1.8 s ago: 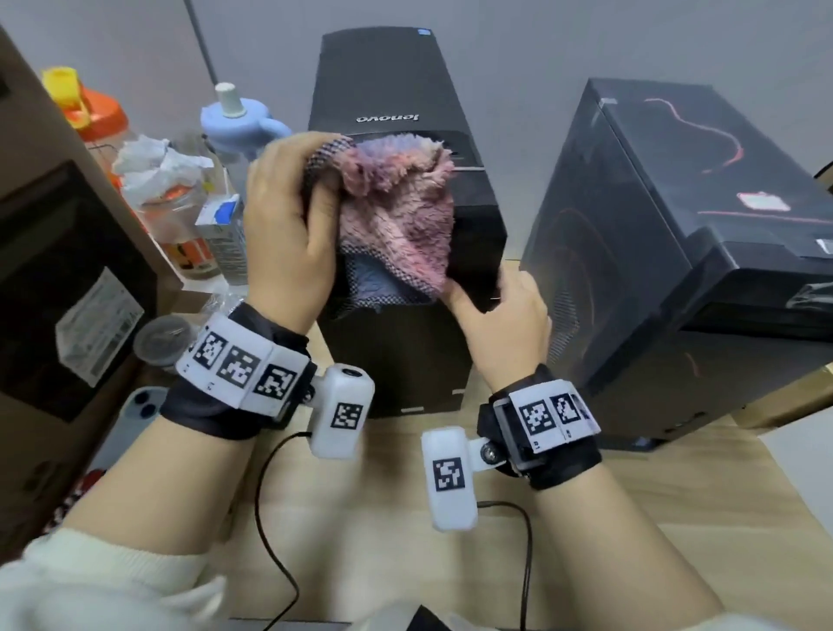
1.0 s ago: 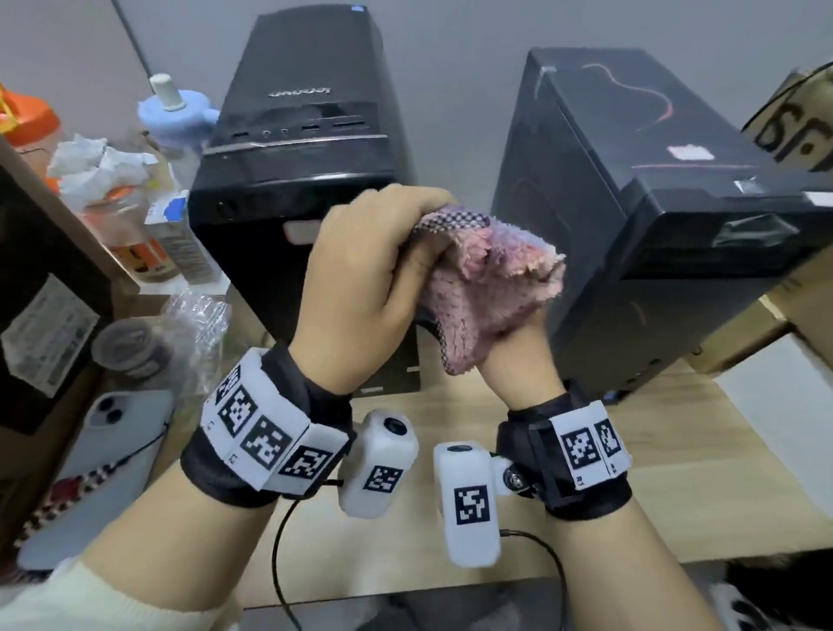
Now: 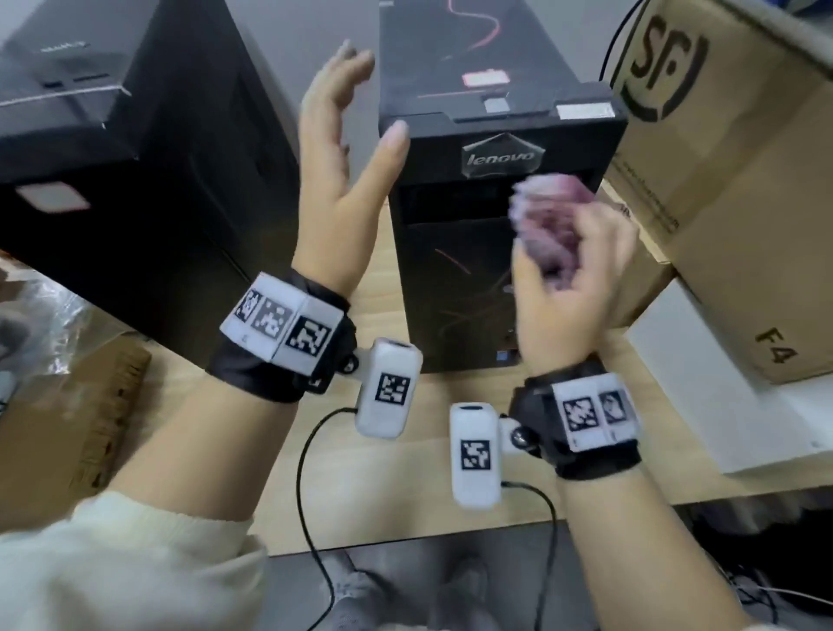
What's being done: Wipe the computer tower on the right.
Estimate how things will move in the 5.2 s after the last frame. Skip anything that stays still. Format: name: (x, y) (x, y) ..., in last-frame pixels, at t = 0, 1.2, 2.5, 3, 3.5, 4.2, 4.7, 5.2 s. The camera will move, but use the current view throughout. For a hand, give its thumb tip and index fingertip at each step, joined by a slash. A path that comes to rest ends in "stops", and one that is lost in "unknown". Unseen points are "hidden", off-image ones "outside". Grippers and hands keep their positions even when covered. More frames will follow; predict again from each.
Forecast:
pink and purple cloth: (551, 224) (451, 317) (484, 287) (514, 323) (449, 338) (630, 127) (576, 185) (517, 203)
dark grey Lenovo computer tower with front badge: (475, 169) (475, 169) (475, 169) (475, 169) (475, 169) (475, 169) (455, 169) (417, 175)
left hand: (407, 138)/(377, 84) (420, 147)/(434, 116) (421, 148)/(434, 115) (421, 150)/(434, 119) (415, 140)/(432, 110) (428, 137)/(435, 117) (374, 136)/(395, 106) (300, 108)/(302, 69)
right hand: (533, 236)/(547, 204) (463, 327)/(414, 324) (500, 298)/(457, 281) (476, 315)/(533, 322) (443, 318)/(446, 333) (618, 164)/(615, 140) (563, 201)/(553, 183) (493, 216)/(488, 200)

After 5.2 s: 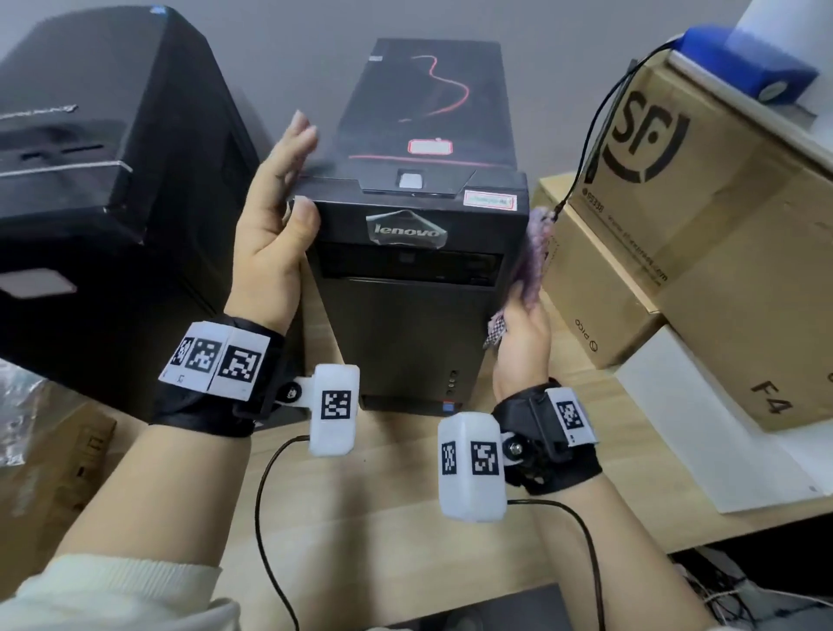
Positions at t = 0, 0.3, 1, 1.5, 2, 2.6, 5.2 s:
pink and purple cloth: (531, 267) (470, 311) (454, 331) (476, 178) (453, 221) (464, 216) (452, 320)
dark grey Lenovo computer tower with front badge: (416, 228) (389, 230) (416, 224) (436, 208) (441, 191) (412, 185) (450, 183)
left hand: (329, 188)/(322, 142) (252, 177)/(233, 134) (419, 172)/(255, 153) (398, 174)/(243, 137) (386, 165)/(239, 112) (351, 178)/(172, 157) (379, 174)/(243, 145)
right hand: (507, 279)/(500, 263) (454, 322)/(448, 313) (445, 335)/(438, 332) (478, 181)/(460, 180) (448, 240)/(448, 220) (440, 228)/(457, 207) (439, 319)/(435, 328)

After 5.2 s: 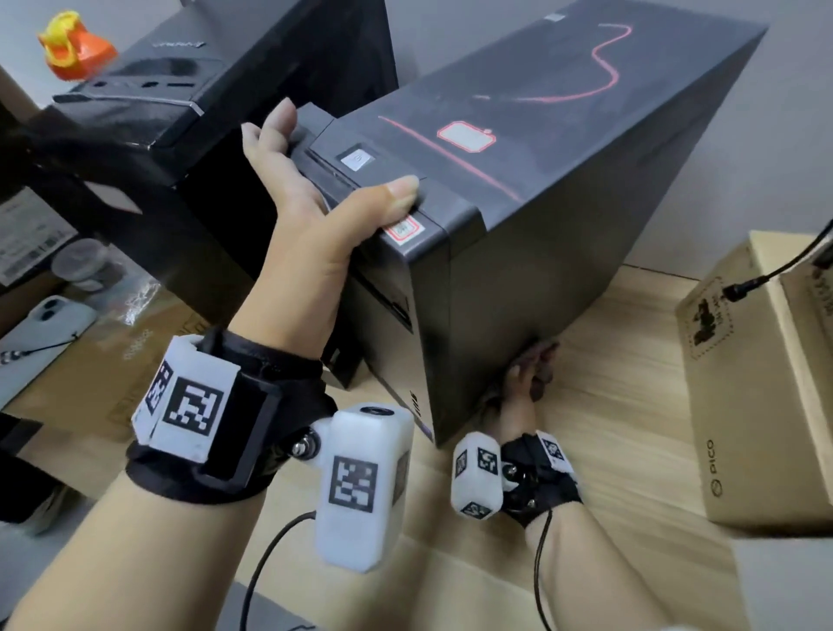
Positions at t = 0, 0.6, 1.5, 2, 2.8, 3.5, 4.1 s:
pink and purple cloth: (531, 362) (468, 142) (538, 83) (539, 75) (426, 115) (391, 105) (525, 91)
dark grey Lenovo computer tower with front badge: (495, 215) (468, 223) (453, 232) stops
left hand: (404, 178)/(303, 108) (381, 163)/(281, 91) (348, 140)/(299, 110) (340, 139)/(295, 113) (335, 141)/(305, 116) (350, 147)/(308, 120) (348, 151)/(309, 121)
right hand: (512, 355)/(512, 361) (500, 148)/(478, 123) (529, 108)/(523, 86) (535, 106)/(528, 83) (456, 179)/(408, 143) (446, 138)/(384, 115) (559, 138)/(507, 90)

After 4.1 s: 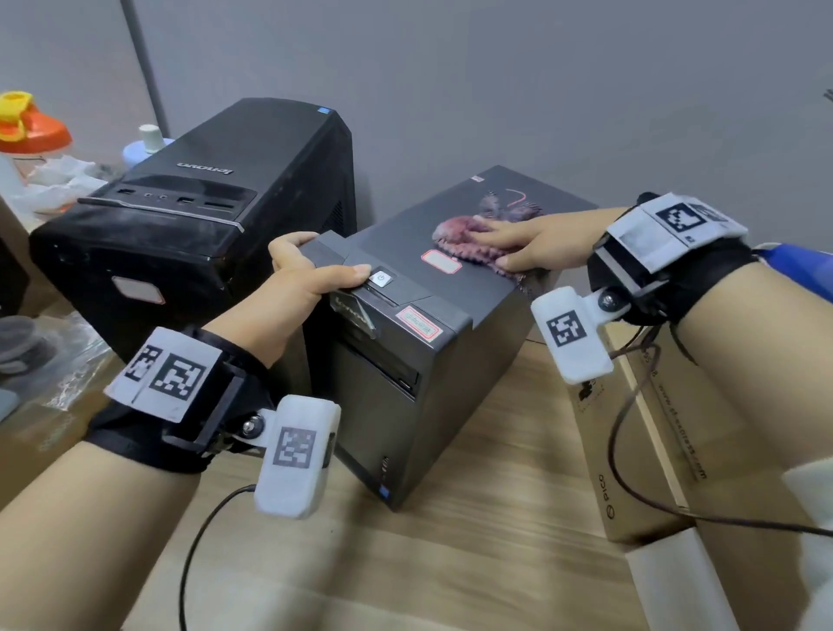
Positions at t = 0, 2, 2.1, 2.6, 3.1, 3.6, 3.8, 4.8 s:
pink and purple cloth: (475, 234) (487, 167) (473, 176) (388, 240) (462, 285) (492, 305) (511, 309) (684, 366)
dark grey Lenovo computer tower with front badge: (436, 319) (436, 319) (436, 319) (436, 319) (436, 319) (451, 328) (461, 330) (533, 370)
left hand: (377, 274)/(323, 240) (368, 301)/(357, 258) (368, 304)/(360, 267) (397, 300)/(357, 254) (390, 290)/(361, 227) (409, 290)/(388, 259) (435, 325)/(399, 270) (502, 403)/(505, 338)
right hand: (499, 266)/(462, 230) (496, 175)/(491, 167) (496, 197)/(467, 178) (421, 269)/(377, 258) (487, 304)/(463, 312) (410, 371)/(482, 299) (445, 368)/(493, 309) (649, 387)/(674, 352)

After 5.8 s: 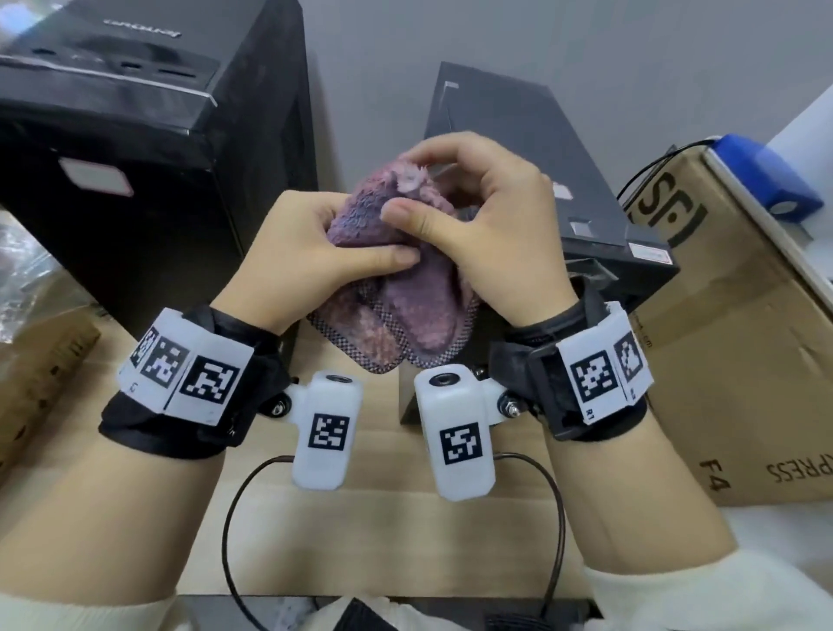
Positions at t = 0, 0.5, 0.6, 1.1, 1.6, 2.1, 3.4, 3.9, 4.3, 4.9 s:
pink and purple cloth: (397, 273) (416, 295) (437, 273) (407, 315) (441, 222) (421, 260) hidden hidden (400, 262) (406, 289)
dark grey Lenovo computer tower with front badge: (527, 241) (527, 241) (527, 241) (527, 241) (527, 241) (512, 230) hidden (510, 234) stops
left hand: (424, 259)/(410, 229) (417, 289)/(429, 304) (443, 271)/(461, 274) (410, 325)/(432, 326) (432, 231)/(458, 229) (415, 252)/(437, 262) unknown
right hand: (376, 192)/(399, 163) (505, 194)/(487, 190) (507, 196)/(489, 187) (501, 199)/(486, 191) (504, 202)/(490, 190) (469, 244)/(509, 205) unknown

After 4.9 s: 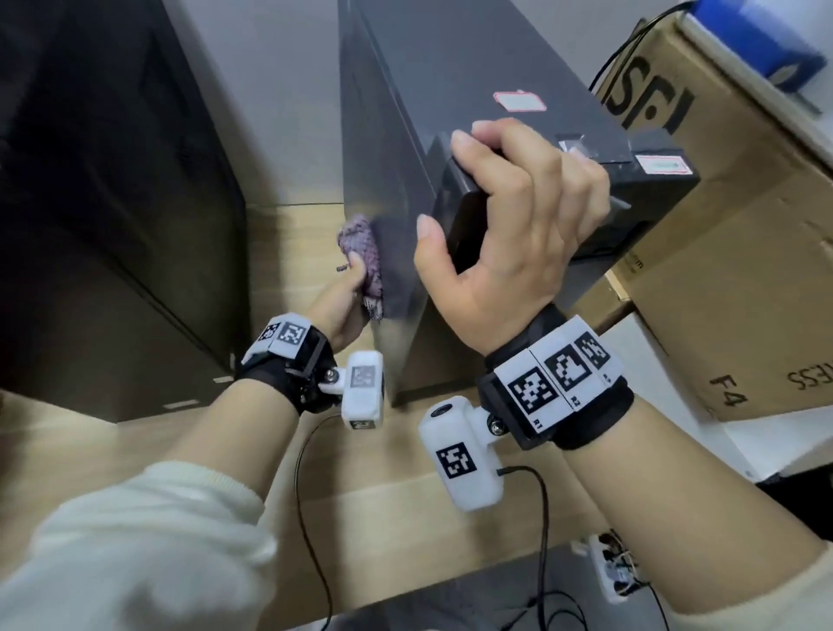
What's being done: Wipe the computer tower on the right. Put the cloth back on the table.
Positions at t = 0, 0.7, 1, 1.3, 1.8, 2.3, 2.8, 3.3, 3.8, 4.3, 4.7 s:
pink and purple cloth: (363, 260) (390, 190) (487, 111) (569, 160) (649, 163) (502, 231) (444, 398) (202, 501) (37, 563) (46, 588) (32, 564)
dark grey Lenovo computer tower with front badge: (475, 176) (471, 176) (459, 195) stops
left hand: (360, 245)/(393, 249) (391, 208)/(415, 203) (455, 141)/(461, 144) (575, 160)/(587, 122) (668, 205)/(654, 139) (477, 285)/(507, 266) (457, 439)/(448, 420) (151, 484)/(224, 412) outside/(61, 460) (63, 536)/(71, 527) outside/(45, 500)
right hand: (425, 209)/(465, 136) (460, 203)/(456, 127) (532, 214)/(553, 129) (660, 204)/(671, 148) (673, 192)/(668, 147) (680, 193)/(659, 153) (655, 200)/(665, 145) (226, 408)/(214, 384) (10, 565)/(80, 536) (45, 530)/(41, 506) (51, 531)/(56, 513)

